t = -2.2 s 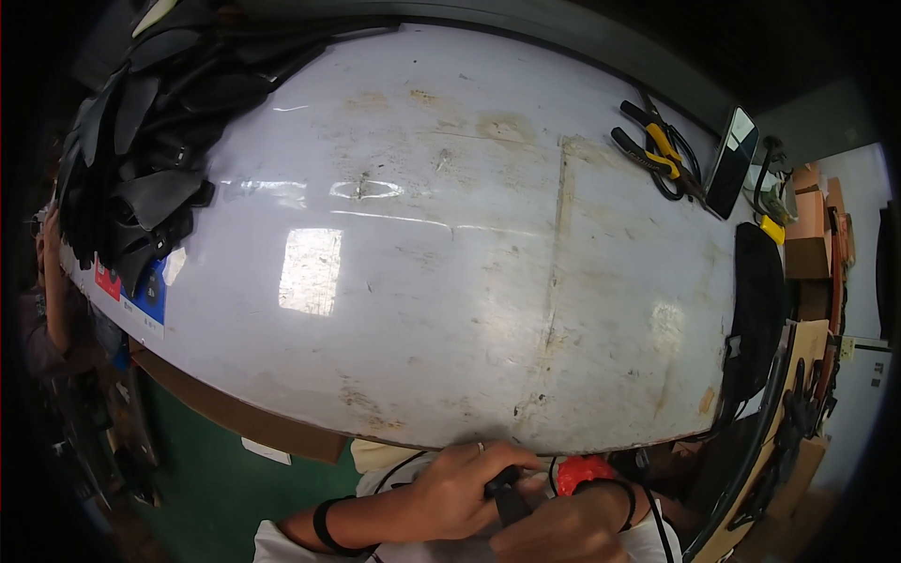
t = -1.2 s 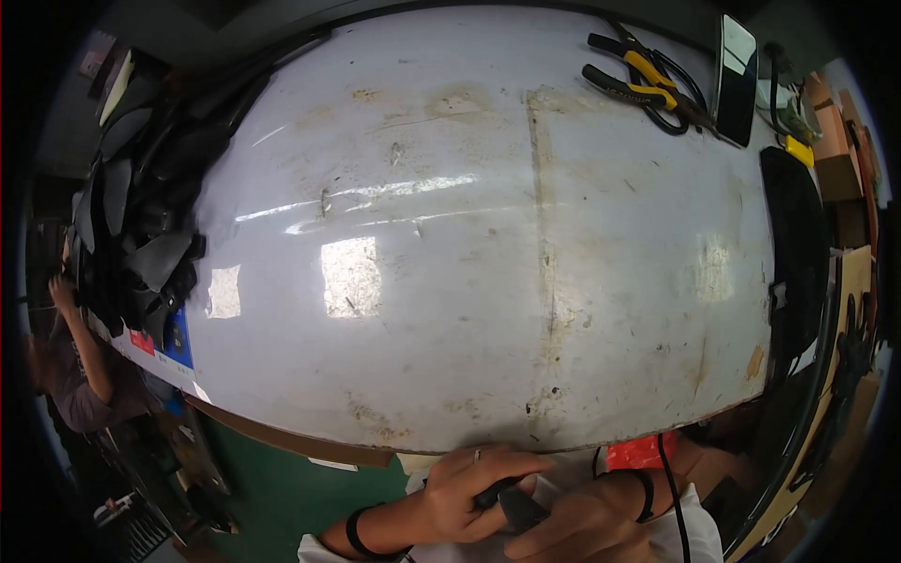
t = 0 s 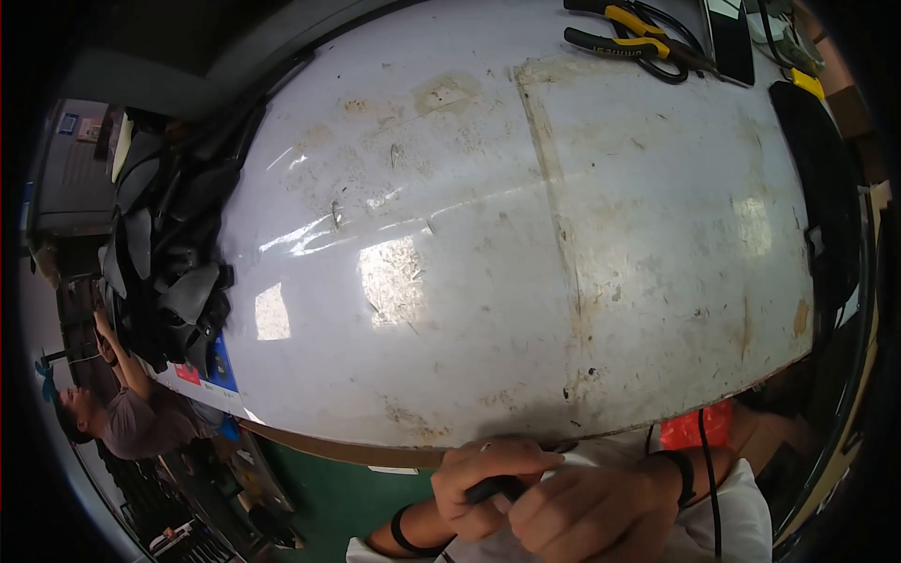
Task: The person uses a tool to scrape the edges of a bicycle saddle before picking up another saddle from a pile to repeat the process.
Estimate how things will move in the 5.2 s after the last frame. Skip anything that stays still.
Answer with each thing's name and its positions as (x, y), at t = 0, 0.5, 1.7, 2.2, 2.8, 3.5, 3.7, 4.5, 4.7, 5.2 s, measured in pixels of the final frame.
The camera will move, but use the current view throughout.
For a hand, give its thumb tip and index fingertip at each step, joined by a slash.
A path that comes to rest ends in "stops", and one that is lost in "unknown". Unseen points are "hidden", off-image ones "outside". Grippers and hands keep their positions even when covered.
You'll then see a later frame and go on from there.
scraper with taped handle: (584, 526) (743, 469) (701, 270) stops
black bicycle saddle: (490, 488) (508, 557) hidden outside hidden hidden hidden hidden hidden hidden
left hand: (513, 494)/(548, 450) (539, 462)/(561, 453) (580, 509)/(449, 382) (349, 467)/(419, 436) (398, 424)/(394, 376) (597, 475)/(592, 457) (614, 496)/(609, 465) (435, 486)/(425, 396) (529, 437)/(502, 308) unknown
right hand: outside (677, 452)/(702, 398) (580, 487)/(596, 459) (517, 555)/(525, 513) (683, 474)/(673, 429) (692, 478)/(652, 458) (707, 515)/(667, 470) (652, 502)/(653, 473) (827, 378)/(819, 372) (789, 349)/(794, 324)

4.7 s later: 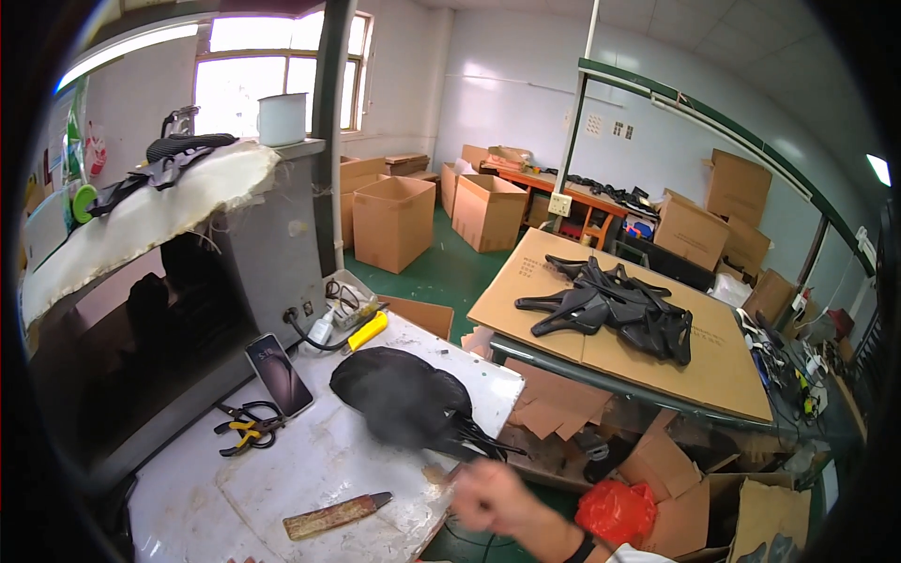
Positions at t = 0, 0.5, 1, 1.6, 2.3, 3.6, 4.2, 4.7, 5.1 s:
black bicycle saddle: (408, 415) (578, 305) stops
black saddle cover pad: (113, 514) (113, 514) (113, 514) (113, 514) (129, 518) (193, 443) hidden hidden hidden
glossy black saddle shell: hidden hidden hidden hidden hidden hidden hidden (151, 362) outside
right hand: (462, 478)/(452, 484) (418, 499)/(413, 487) outside/(334, 562) outside outside (271, 432)/(265, 428) (180, 370)/(190, 365) (168, 377)/(168, 383) (252, 510)/(243, 482)

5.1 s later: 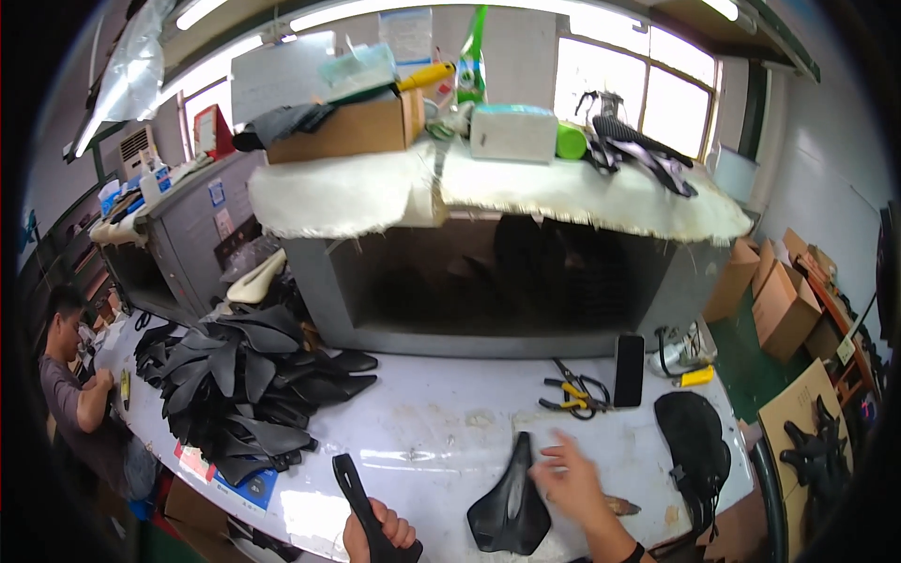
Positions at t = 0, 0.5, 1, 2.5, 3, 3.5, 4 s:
black saddle cover with white lettering: (372, 524) (436, 536) (516, 552) (506, 555) (504, 550) (497, 533) (497, 538)
glossy black saddle shell: (511, 507) (493, 547) (510, 537) (502, 541) (502, 541) (500, 543) (499, 549)
left hand: (368, 502)/(381, 514) (436, 508)/(457, 526) (503, 528)/(501, 489) (498, 558)/(496, 521) (492, 555)/(494, 518) (478, 529)/(478, 494) (480, 538)/(480, 504)
right hand: (540, 459)/(548, 434) outside/(500, 536) (530, 543)/(532, 499) (505, 546)/(506, 515) (513, 543)/(524, 536) (515, 526)/(507, 498) (514, 536)/(505, 509)

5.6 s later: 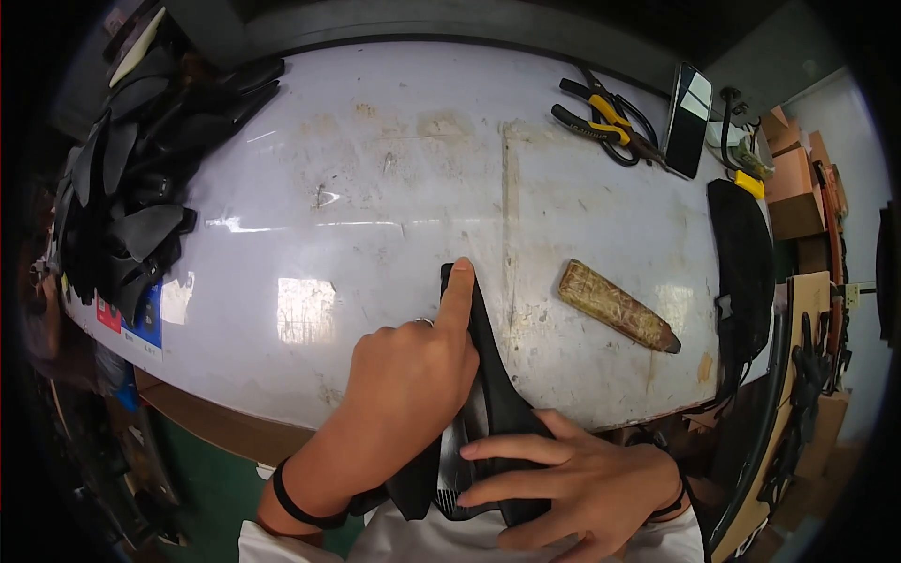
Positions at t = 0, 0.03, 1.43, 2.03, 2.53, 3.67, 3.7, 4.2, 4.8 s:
black saddle cover with white lettering: (481, 401) (479, 402) (470, 395) (454, 390) (452, 388) (430, 483) (430, 481) (473, 506) (494, 510)
glossy black saddle shell: (470, 415) (468, 416) (470, 395) (454, 390) (452, 388) (430, 483) (430, 481) (473, 506) (494, 510)
left hand: (455, 346)/(449, 270) (456, 344)/(451, 269) (459, 488)/(479, 457) (442, 518)/(425, 420) (453, 511)/(438, 425) (405, 474)/(426, 459) (406, 473)/(427, 458) (456, 516)/(456, 515) (472, 537)/(475, 525)
right hand: (524, 533)/(518, 518) (534, 554)/(526, 541) (494, 502)/(511, 429) (486, 502)/(497, 423) (481, 501)/(496, 425) outside/(500, 518) outside/(501, 518) (523, 464)/(491, 446) (507, 541)/(504, 533)

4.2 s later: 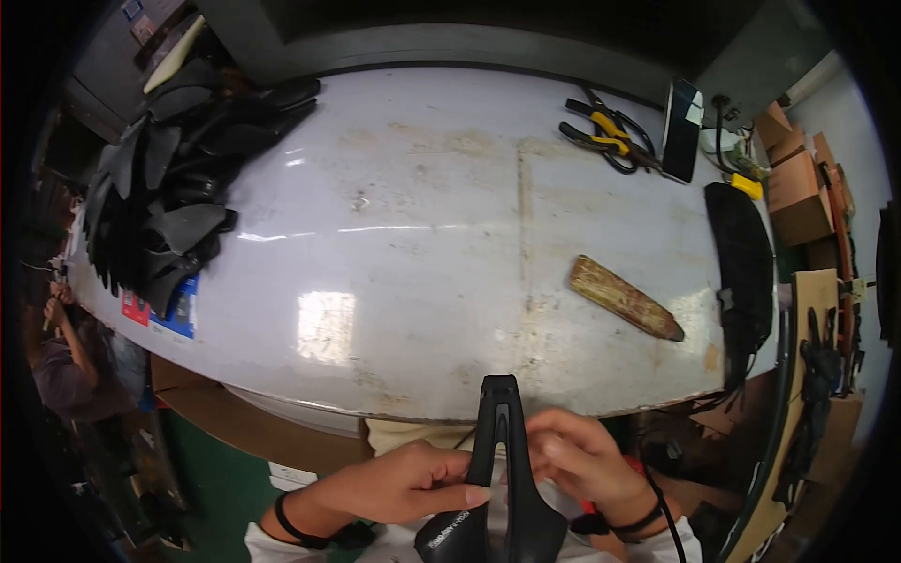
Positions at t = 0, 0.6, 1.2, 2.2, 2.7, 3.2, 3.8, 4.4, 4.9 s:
scraper with taped handle: (626, 298) (626, 298) (626, 298) (626, 298) (626, 298) (657, 439) (654, 444) (592, 443) (666, 428)
black saddle cover with white lettering: (498, 486) (519, 489) (479, 423) (502, 488) (490, 456) (502, 465) (508, 458) (514, 456) (524, 452)
glossy black saddle shell: (498, 486) (519, 489) (479, 423) (502, 488) (490, 456) (502, 465) (508, 458) (514, 456) (524, 452)
left hand: (483, 493)/(481, 496) (498, 513)/(500, 505) (406, 392)/(419, 340) (493, 464)/(488, 430) (521, 430)/(531, 368) (550, 429)/(548, 408) (538, 433)/(546, 412) (521, 438)/(543, 413) (525, 436)/(545, 409)
right hand: (547, 443)/(516, 430) (531, 522)/(527, 514) (551, 436)/(540, 413) (527, 446)/(523, 427) (622, 323)/(640, 285) (606, 453)/(624, 435) (577, 495)/(589, 475) (584, 512)/(591, 482) (643, 457)/(618, 454)

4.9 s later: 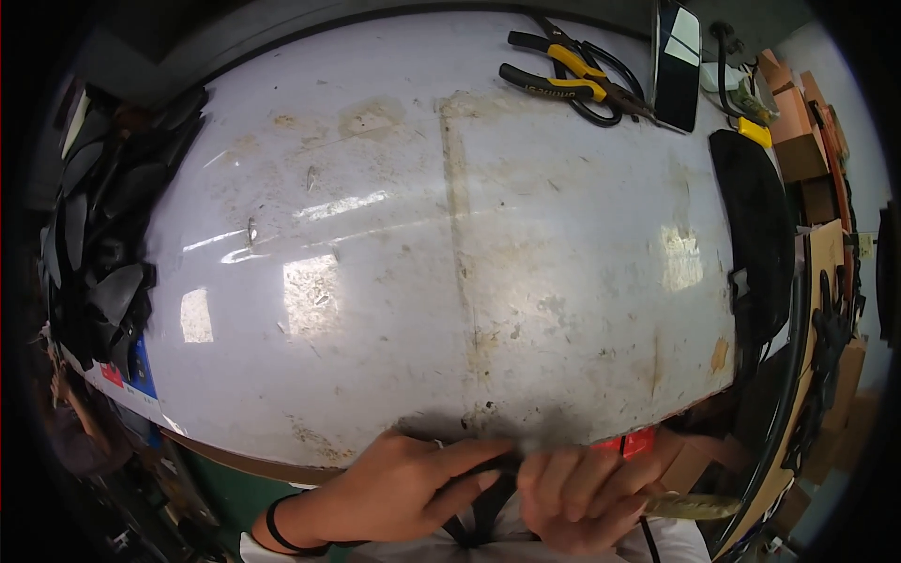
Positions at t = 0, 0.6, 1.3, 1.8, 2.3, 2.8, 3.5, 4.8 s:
scraper with taped handle: (641, 500) (577, 505) (499, 509) (482, 519) (549, 557) (522, 511) (649, 535) outside
black saddle cover with white lettering: (481, 500) (482, 497) (462, 506) (462, 504) (466, 507) (447, 491) (449, 498) (479, 488)
glossy black saddle shell: (481, 500) (482, 497) (462, 506) (462, 504) (466, 507) (447, 491) (449, 498) (479, 488)
left hand: (483, 480)/(503, 449) (479, 479)/(493, 451) (477, 478)/(510, 443) (480, 480)/(507, 440) (495, 475)/(498, 451) (463, 484)/(467, 452) (441, 492)/(447, 465) (492, 535)/(496, 506)
right hand: (604, 540)/(580, 524) outside/(568, 552) outside/(502, 562) outside outside outside outside/(597, 539) outside

